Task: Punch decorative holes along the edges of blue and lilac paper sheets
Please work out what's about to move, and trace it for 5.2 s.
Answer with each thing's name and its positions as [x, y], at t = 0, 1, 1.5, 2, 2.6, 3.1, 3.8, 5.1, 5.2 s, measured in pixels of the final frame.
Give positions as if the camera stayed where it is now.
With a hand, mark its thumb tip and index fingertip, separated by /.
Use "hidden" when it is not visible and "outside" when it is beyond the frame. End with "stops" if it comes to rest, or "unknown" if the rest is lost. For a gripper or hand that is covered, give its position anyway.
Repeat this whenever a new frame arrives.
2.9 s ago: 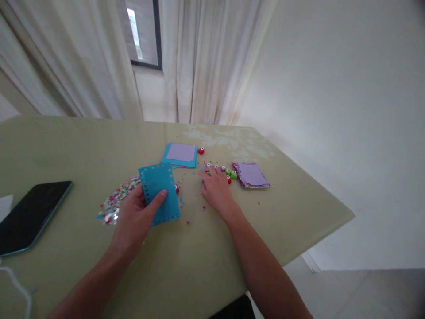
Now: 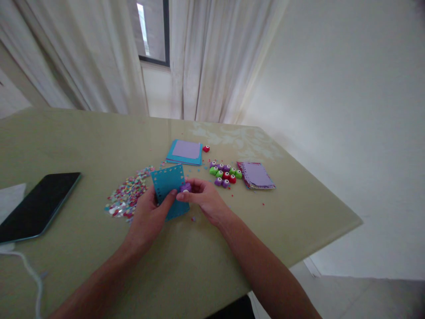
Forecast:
purple craft punch: [186, 188] [186, 188] [186, 187] [199, 182] [195, 185] stops
purple craft punch: [218, 182] [218, 182] [218, 182] [218, 181] [218, 181] [210, 173] [186, 188] stops
right hand: [175, 197]/[181, 187] [175, 194]/[181, 187] [176, 193]/[180, 185] [197, 188]/[194, 175] [213, 183]/[212, 176] [210, 175]/[209, 162] [177, 198]/[183, 182] [171, 196]/[176, 192] [172, 195]/[176, 193]

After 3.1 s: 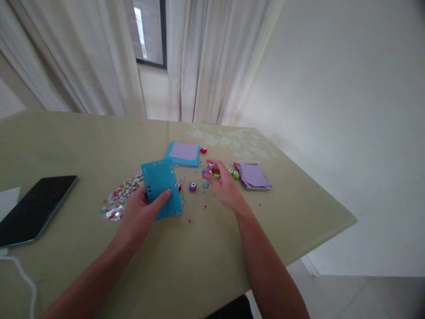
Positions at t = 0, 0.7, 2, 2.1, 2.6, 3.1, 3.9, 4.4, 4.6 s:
blue paper sheet with punched edges: [162, 189] [163, 189] [165, 188] [165, 188] [165, 188] [166, 185] [155, 183] [158, 181] [159, 181]
purple craft punch: [207, 174] [183, 189] [181, 191] [181, 191] [181, 190] [182, 190] [197, 179] [199, 187] [199, 187]
left hand: [173, 188]/[168, 182] [176, 191]/[169, 186] [172, 188]/[171, 185] [173, 188]/[171, 185] [174, 188]/[172, 183] [183, 194]/[176, 182] [162, 180]/[163, 183] [169, 187]/[164, 180] [170, 187]/[165, 180]
right hand: [206, 176]/[205, 163] [174, 200]/[180, 183] [168, 198]/[172, 194] [168, 197]/[172, 194] [168, 197]/[174, 192] [172, 196]/[174, 191] [191, 183]/[191, 173] [205, 181]/[201, 174] [222, 185]/[219, 180]

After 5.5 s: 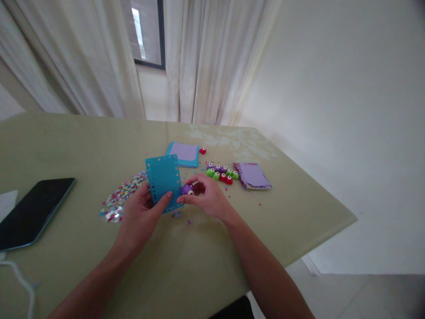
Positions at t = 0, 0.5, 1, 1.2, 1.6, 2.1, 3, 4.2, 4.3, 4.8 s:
blue paper sheet with punched edges: [164, 183] [166, 182] [168, 183] [166, 182] [165, 182] [166, 182] [164, 182] [160, 180] [159, 180] [157, 175]
purple craft punch: [188, 190] [188, 190] [185, 194] [183, 194] [183, 193] [184, 193] [184, 192] [204, 182] stops
green craft punch: [216, 176] [216, 176] [216, 176] [216, 176] [216, 176] [216, 176] [216, 176] [216, 176] [216, 176] [194, 179]
left hand: [175, 191]/[168, 181] [176, 191]/[169, 182] [178, 193]/[171, 184] [176, 192]/[170, 184] [175, 191]/[170, 185] [175, 190]/[173, 184] [182, 196]/[176, 188] [174, 192]/[169, 188] stops
right hand: [175, 201]/[186, 187] [173, 203]/[185, 190] [171, 211]/[180, 194] [171, 206]/[179, 196] [170, 205]/[175, 195] [168, 204]/[178, 195] [172, 200]/[182, 196] [216, 176]/[213, 169] [217, 178]/[215, 172] [190, 185]/[198, 175]

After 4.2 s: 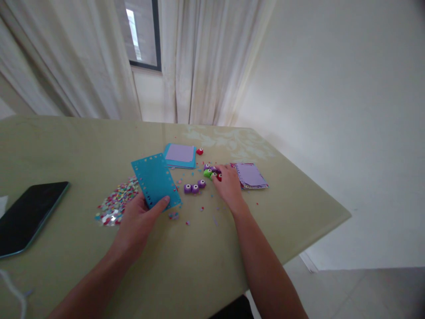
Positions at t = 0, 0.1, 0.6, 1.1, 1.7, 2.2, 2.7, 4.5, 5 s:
green craft punch: [214, 175] [213, 177] [190, 180] [183, 186] [179, 189] [178, 191] [177, 191] hidden [207, 182]
left hand: [171, 194]/[166, 189] [170, 192]/[165, 189] [173, 193]/[167, 190] [173, 194]/[168, 194] [175, 195]/[170, 192] [176, 195]/[171, 192] [172, 192]/[169, 190] [159, 185]/[163, 195] [173, 192]/[172, 198]
right hand: [214, 176]/[211, 170] [214, 178]/[212, 173] [187, 186]/[195, 176] [177, 195]/[187, 182] [172, 198]/[179, 186] [170, 199]/[174, 193] [166, 198]/[172, 192] [192, 179]/[192, 175] [176, 189]/[171, 188]

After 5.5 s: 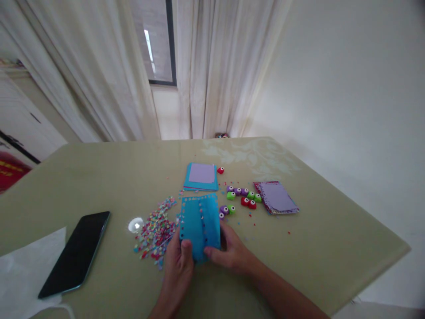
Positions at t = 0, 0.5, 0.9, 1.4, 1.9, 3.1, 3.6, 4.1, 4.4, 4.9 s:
blue paper sheet with punched edges: [200, 226] [202, 221] [197, 233] [204, 248] [202, 247] [206, 241] [206, 243] [220, 240] [219, 235] [219, 240]
left hand: [193, 233]/[195, 228] [192, 220]/[194, 229] [194, 225]/[191, 220] [198, 228]/[192, 225] [188, 224]/[187, 217] [190, 227]/[188, 222] [194, 229]/[195, 222] [202, 233]/[201, 231] [199, 232]/[198, 230] [201, 233]/[199, 233]
right hand: [205, 250]/[200, 216] [214, 222]/[210, 221] [211, 233]/[205, 226] [211, 233]/[205, 225] [207, 231]/[204, 224] [216, 228]/[208, 216] [216, 230]/[209, 216] [232, 224]/[231, 218] [240, 227]/[240, 222] [242, 234]/[243, 234]

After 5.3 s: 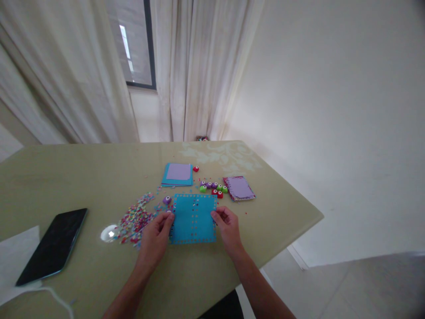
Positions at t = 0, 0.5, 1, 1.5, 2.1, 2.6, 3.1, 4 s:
blue paper sheet with punched edges: [194, 219] [197, 218] [197, 226] [207, 222] [218, 223] [218, 228] [213, 225] [213, 215]
stack of punched sheets with lilac top: [239, 188] [239, 188] [239, 188] [239, 188] [239, 188] [238, 188] [232, 199] [215, 234]
left hand: [179, 215]/[176, 220] [182, 218]/[180, 223] [180, 218]/[179, 224] [184, 226]/[184, 229] [201, 224]/[194, 212] [204, 227]/[201, 228] [203, 225]/[197, 225] [203, 236]/[201, 229]
right hand: [211, 211]/[213, 214] [214, 212]/[216, 214] [213, 215]/[216, 219] [227, 220]/[229, 218] [232, 221]/[236, 206] [239, 187]/[246, 185] unknown

